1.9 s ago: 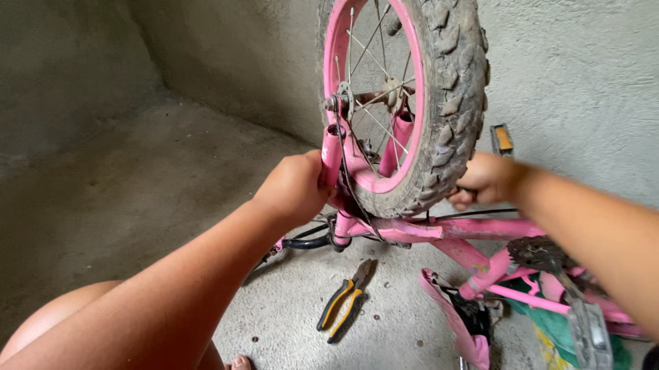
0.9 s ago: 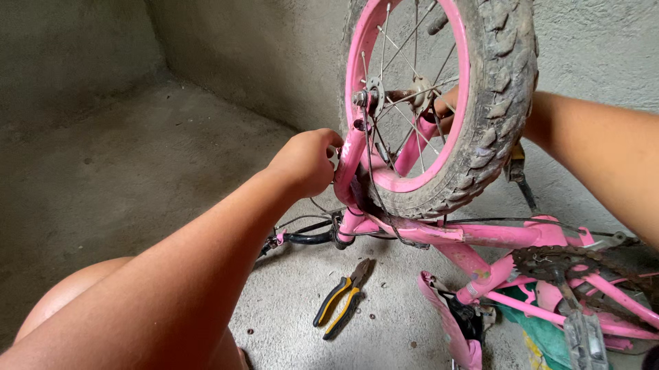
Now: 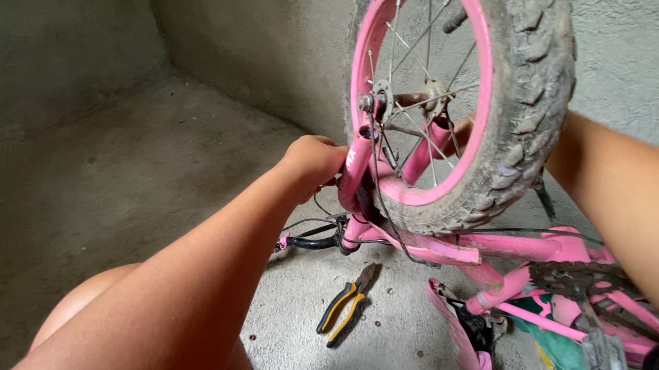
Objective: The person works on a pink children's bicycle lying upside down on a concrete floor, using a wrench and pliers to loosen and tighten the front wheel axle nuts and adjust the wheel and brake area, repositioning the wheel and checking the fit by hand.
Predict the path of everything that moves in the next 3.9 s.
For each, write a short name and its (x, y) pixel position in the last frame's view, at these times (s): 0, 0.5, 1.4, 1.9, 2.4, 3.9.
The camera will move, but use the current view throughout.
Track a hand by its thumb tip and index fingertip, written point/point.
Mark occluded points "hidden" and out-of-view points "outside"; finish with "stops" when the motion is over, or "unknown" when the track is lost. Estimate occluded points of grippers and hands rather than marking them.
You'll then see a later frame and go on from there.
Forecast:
pink children's bicycle: (448, 234) (450, 237) (448, 237) (453, 231) (467, 231) (459, 234)
silver combination wrench: (412, 132) hidden hidden (505, 190) (535, 287) (495, 234)
left hand: (358, 152)/(348, 162) (370, 145)/(369, 183) (365, 144)/(363, 189) (352, 144)/(350, 140) (346, 160)/(350, 147) (371, 206)/(356, 208)
right hand: (437, 136)/(431, 149) (417, 143)/(397, 162) (412, 148)/(401, 163) (508, 195)/(510, 206) (567, 290)/(564, 282) (507, 248)/(508, 230)

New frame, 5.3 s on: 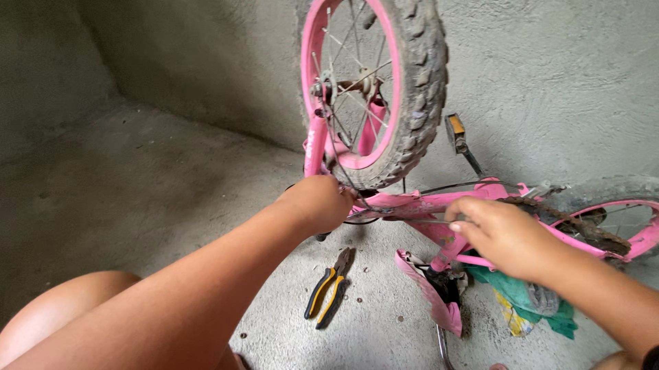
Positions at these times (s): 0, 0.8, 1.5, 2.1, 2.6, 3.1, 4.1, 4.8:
silver combination wrench: (427, 221) (425, 174) (426, 175) (393, 143) (369, 119) (378, 136) (384, 148) (385, 139)
left hand: (351, 194)/(333, 205) (324, 191)/(301, 196) (323, 168)/(299, 143) (323, 160)/(313, 147) (321, 170)/(304, 150) (319, 171)/(305, 148) (328, 176)/(323, 173) (327, 176)/(323, 175)
right hand: (452, 224)/(449, 215) (427, 178)/(420, 168) (444, 188)/(433, 186) (429, 73)/(423, 79) (396, 67)/(394, 75) (401, 127)/(402, 132) (398, 139)/(398, 144) (394, 142)/(395, 147)

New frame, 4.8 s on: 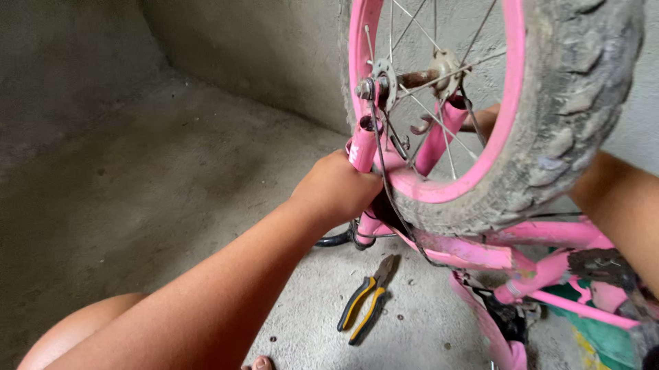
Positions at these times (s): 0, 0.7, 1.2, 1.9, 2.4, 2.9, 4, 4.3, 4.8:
pink children's bicycle: (468, 238) (469, 236) (473, 236) (468, 230) (469, 226) (470, 225) (517, 242) (525, 239) (519, 250)
silver combination wrench: (448, 126) (431, 124) (439, 134) (465, 120) (484, 110) (536, 170) (596, 211) (590, 190) outside
left hand: (374, 180)/(367, 175) (371, 178)/(361, 166) (369, 177)/(366, 174) (377, 174)/(369, 169) (373, 190)/(352, 168) (379, 193)/(358, 133) (423, 128)/(396, 97) (510, 162)/(449, 159) (529, 185)/(453, 161)
right hand: (460, 131)/(459, 137) (462, 96)/(461, 104) (454, 134)/(455, 141) (451, 134)/(453, 141) (503, 153)/(504, 162) (544, 184)/(544, 174) (610, 281)/(589, 282) (603, 250)/(568, 261) (596, 82)/(595, 91)

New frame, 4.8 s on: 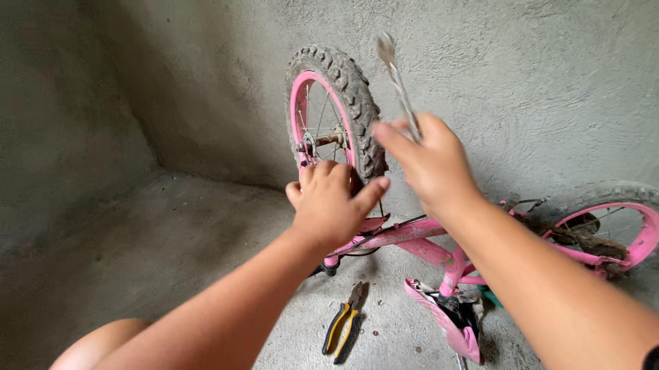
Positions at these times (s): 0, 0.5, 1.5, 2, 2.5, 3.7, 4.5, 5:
pink children's bicycle: (396, 232) (381, 231) (382, 238) (390, 228) (387, 233) (381, 232) (398, 231) (402, 228)
silver combination wrench: (402, 95) (391, 158) (427, 159) (401, 198) (403, 190) hidden (443, 143) (428, 155)
left hand: (383, 190)/(351, 188) (323, 226)/(305, 204) (319, 211)/(307, 197) (314, 215)/(308, 206) (346, 217)/(327, 210) (317, 186)/(309, 179) (365, 201)/(342, 192) (353, 218)/(335, 209)
right hand: (381, 134)/(393, 138) (364, 194)/(396, 188) (412, 186)/(395, 199) (410, 225)/(406, 217) (408, 208)/(408, 180) (351, 197)/(364, 168) (410, 162)/(423, 152) (406, 156)/(408, 147)

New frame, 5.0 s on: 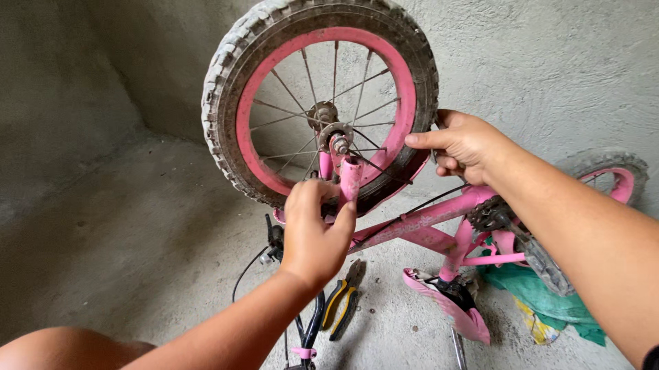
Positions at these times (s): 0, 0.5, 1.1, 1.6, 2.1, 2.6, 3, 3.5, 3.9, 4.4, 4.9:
pink children's bicycle: (402, 221) (397, 221) (391, 225) (389, 229) (390, 224) (380, 224) (380, 229) (386, 236) (383, 231) (362, 241) (371, 247)
silver combination wrench: (435, 139) (435, 126) (436, 107) (422, 119) (469, 164) (436, 156) (372, 176) (333, 127) (315, 119) (328, 177) (341, 186)
left hand: (347, 209)/(328, 198) (362, 256)/(321, 239) (331, 215)/(315, 212) (331, 228)/(320, 229) (308, 229)/(305, 235) (294, 217)/(288, 218) (297, 201)/(285, 196) (306, 181)/(296, 180) (312, 179)/(302, 182) (313, 182)/(304, 188) (307, 194)/(288, 150)
right hand: (410, 139)/(412, 128) (401, 142)/(404, 118) (387, 149)/(403, 130) (379, 170)/(399, 149) (481, 186)/(455, 186) (449, 201)/(434, 192) (410, 201)/(399, 191) (387, 112)/(363, 103) (360, 102)/(340, 100) (355, 201)/(351, 188) (383, 196)/(371, 185)

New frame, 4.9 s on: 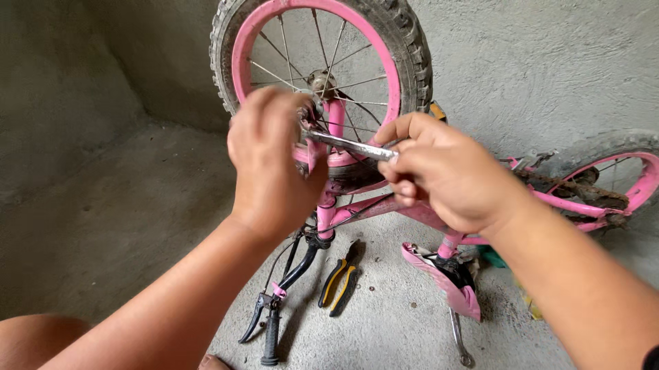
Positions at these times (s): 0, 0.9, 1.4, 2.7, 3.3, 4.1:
pink children's bicycle: (381, 203) (409, 170) (391, 197) (392, 189) stops
silver combination wrench: (352, 146) (339, 135) (348, 114) (288, 168) (376, 275) (382, 291)
left hand: (319, 155)/(301, 109) (345, 145)/(350, 155) (296, 118)/(295, 108) (329, 170)/(342, 175) (383, 275)/(355, 266) (339, 309)/(329, 307)
right hand: (392, 154)/(380, 145) (355, 179)/(348, 187) (388, 121)/(393, 113) (356, 188)/(342, 170) (368, 300)/(366, 304) (384, 306)/(383, 300)

